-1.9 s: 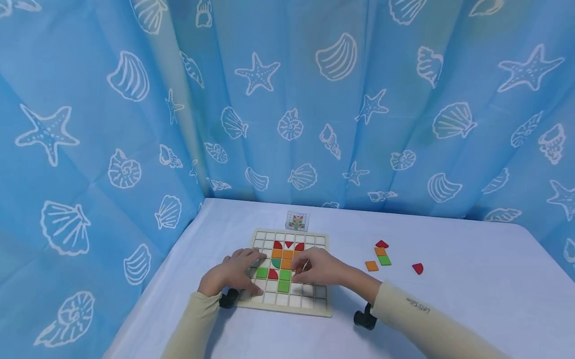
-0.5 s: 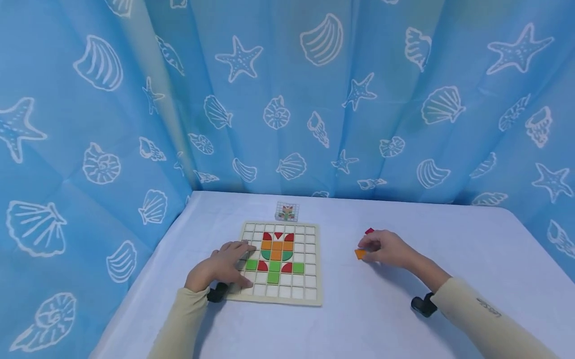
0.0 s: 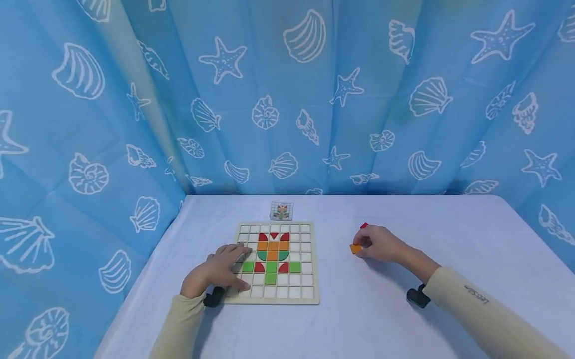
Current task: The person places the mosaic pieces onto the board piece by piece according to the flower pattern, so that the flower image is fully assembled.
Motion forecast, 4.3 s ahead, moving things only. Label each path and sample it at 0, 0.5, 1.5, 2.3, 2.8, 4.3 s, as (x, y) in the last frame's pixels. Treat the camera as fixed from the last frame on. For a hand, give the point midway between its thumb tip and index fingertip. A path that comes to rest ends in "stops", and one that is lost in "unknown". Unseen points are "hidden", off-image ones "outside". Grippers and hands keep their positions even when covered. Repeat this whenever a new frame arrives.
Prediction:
orange square tile: (356, 248) (356, 250) hidden (304, 239) (274, 257) (257, 278)
right hand: (356, 249) (356, 248) (342, 246) (306, 233) (279, 251) (265, 276)

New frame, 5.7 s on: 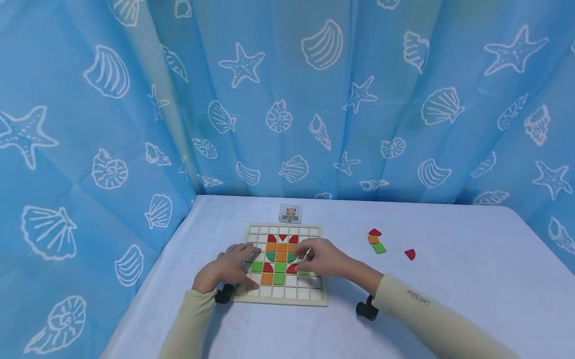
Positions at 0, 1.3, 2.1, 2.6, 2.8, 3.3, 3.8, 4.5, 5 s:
red quarter-circle tile: (411, 254) hidden (409, 254) (410, 252) (411, 252) (413, 250) (412, 253) (362, 237) (348, 244)
right hand: (298, 259) (373, 238) (406, 250) (406, 251) (407, 251) (408, 251) (408, 253) (361, 235) (345, 235)

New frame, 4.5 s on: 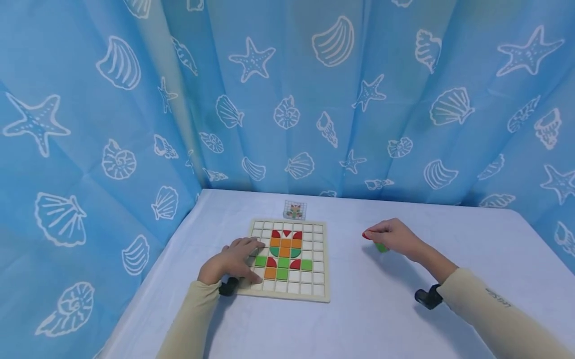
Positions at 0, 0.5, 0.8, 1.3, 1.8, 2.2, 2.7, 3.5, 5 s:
red quarter-circle tile: (367, 235) (352, 242) (340, 243) (295, 247) (266, 264) (259, 270) stops
right hand: (365, 233) (349, 233) (338, 236) (297, 240) (268, 256) (260, 262) (261, 266) (262, 267) (293, 251)

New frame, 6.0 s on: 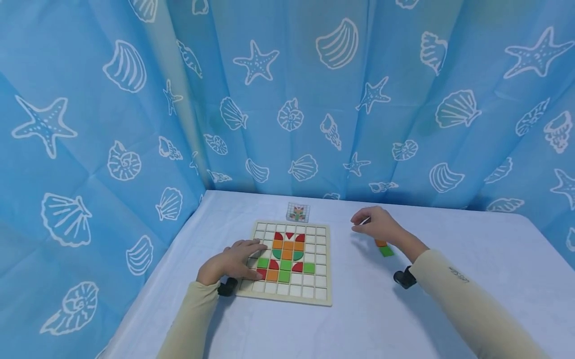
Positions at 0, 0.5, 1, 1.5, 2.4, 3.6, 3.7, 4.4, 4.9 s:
orange square tile: (381, 243) (381, 243) (380, 243) (378, 241) (366, 238) (325, 245) (320, 248) (299, 268) (296, 276)
right hand: (353, 223) (372, 227) (378, 235) (379, 239) (365, 239) (327, 241) (322, 243) (303, 261) (300, 273)

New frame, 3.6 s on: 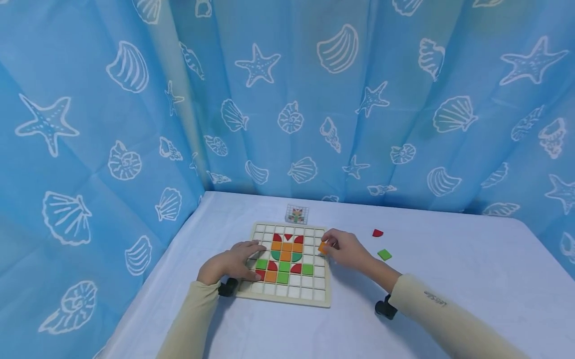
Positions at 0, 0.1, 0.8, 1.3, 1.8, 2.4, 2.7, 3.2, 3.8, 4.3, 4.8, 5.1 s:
orange square tile: (323, 247) (319, 250) (298, 270) (294, 278) stops
right hand: (325, 243) (321, 245) (302, 263) (299, 275) (299, 279) (304, 267) (318, 250) (350, 231) (374, 230) (375, 231) (376, 232) (374, 227)

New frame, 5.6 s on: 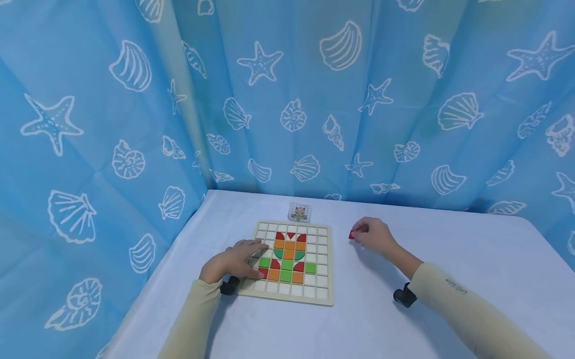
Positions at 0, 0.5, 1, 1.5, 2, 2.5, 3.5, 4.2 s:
red quarter-circle tile: (353, 234) (326, 259) (314, 270) (308, 278) stops
right hand: (355, 230) (329, 253) (317, 264) (313, 273) (312, 275) (316, 265) (364, 231) (374, 244)

